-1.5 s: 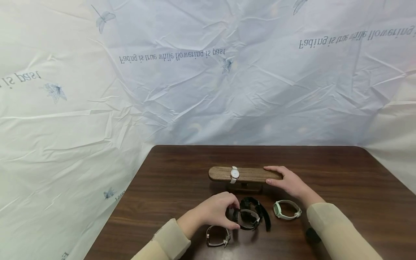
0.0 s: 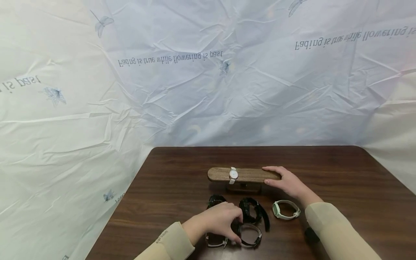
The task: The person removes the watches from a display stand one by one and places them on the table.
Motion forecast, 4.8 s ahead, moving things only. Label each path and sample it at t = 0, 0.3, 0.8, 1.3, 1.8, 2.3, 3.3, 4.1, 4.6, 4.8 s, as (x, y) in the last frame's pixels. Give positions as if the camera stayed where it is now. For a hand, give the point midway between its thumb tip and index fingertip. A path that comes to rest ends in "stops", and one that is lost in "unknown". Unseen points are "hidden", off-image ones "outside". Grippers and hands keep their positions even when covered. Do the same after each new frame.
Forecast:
left hand: (243, 236) (243, 237) (244, 239) (244, 234) (243, 229) (243, 217) (229, 191) (232, 174) (237, 178) (238, 178)

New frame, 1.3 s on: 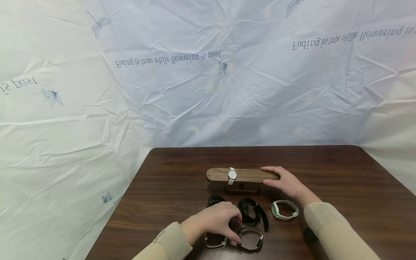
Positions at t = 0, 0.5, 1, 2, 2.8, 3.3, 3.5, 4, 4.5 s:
left hand: (243, 235) (242, 230) (241, 218) (228, 191) (231, 174) (236, 178) stops

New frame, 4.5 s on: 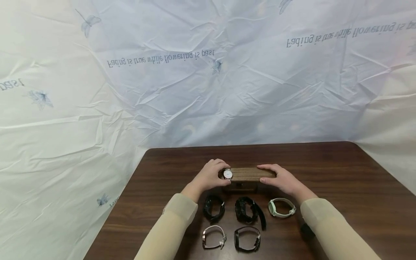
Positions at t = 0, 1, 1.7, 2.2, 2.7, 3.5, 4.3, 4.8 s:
white-dial watch with white strap: (228, 175) (222, 175) (214, 175) (210, 175) (208, 175) (207, 175) (203, 176) (202, 176)
left hand: (232, 177) (226, 177) (218, 177) (214, 177) (213, 177) (212, 176) (209, 177) (208, 178)

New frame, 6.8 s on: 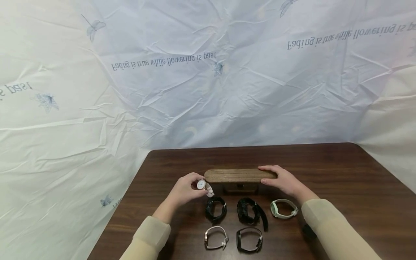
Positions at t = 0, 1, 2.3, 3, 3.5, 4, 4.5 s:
white-dial watch with white strap: (204, 187) (212, 185) (218, 188) (224, 191) (229, 195) (235, 201) (237, 201)
left hand: (208, 188) (213, 184) (219, 189) (225, 192) (228, 196) (234, 202) (235, 203)

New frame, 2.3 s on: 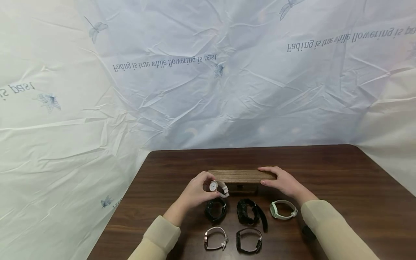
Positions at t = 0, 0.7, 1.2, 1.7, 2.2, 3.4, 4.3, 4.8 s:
white-dial watch with white strap: (218, 188) (225, 192) (229, 196) (235, 201) (237, 202) (249, 214) (261, 227) (268, 233)
left hand: (219, 189) (225, 193) (229, 197) (234, 203) (235, 204) (246, 216) (259, 228) (267, 235)

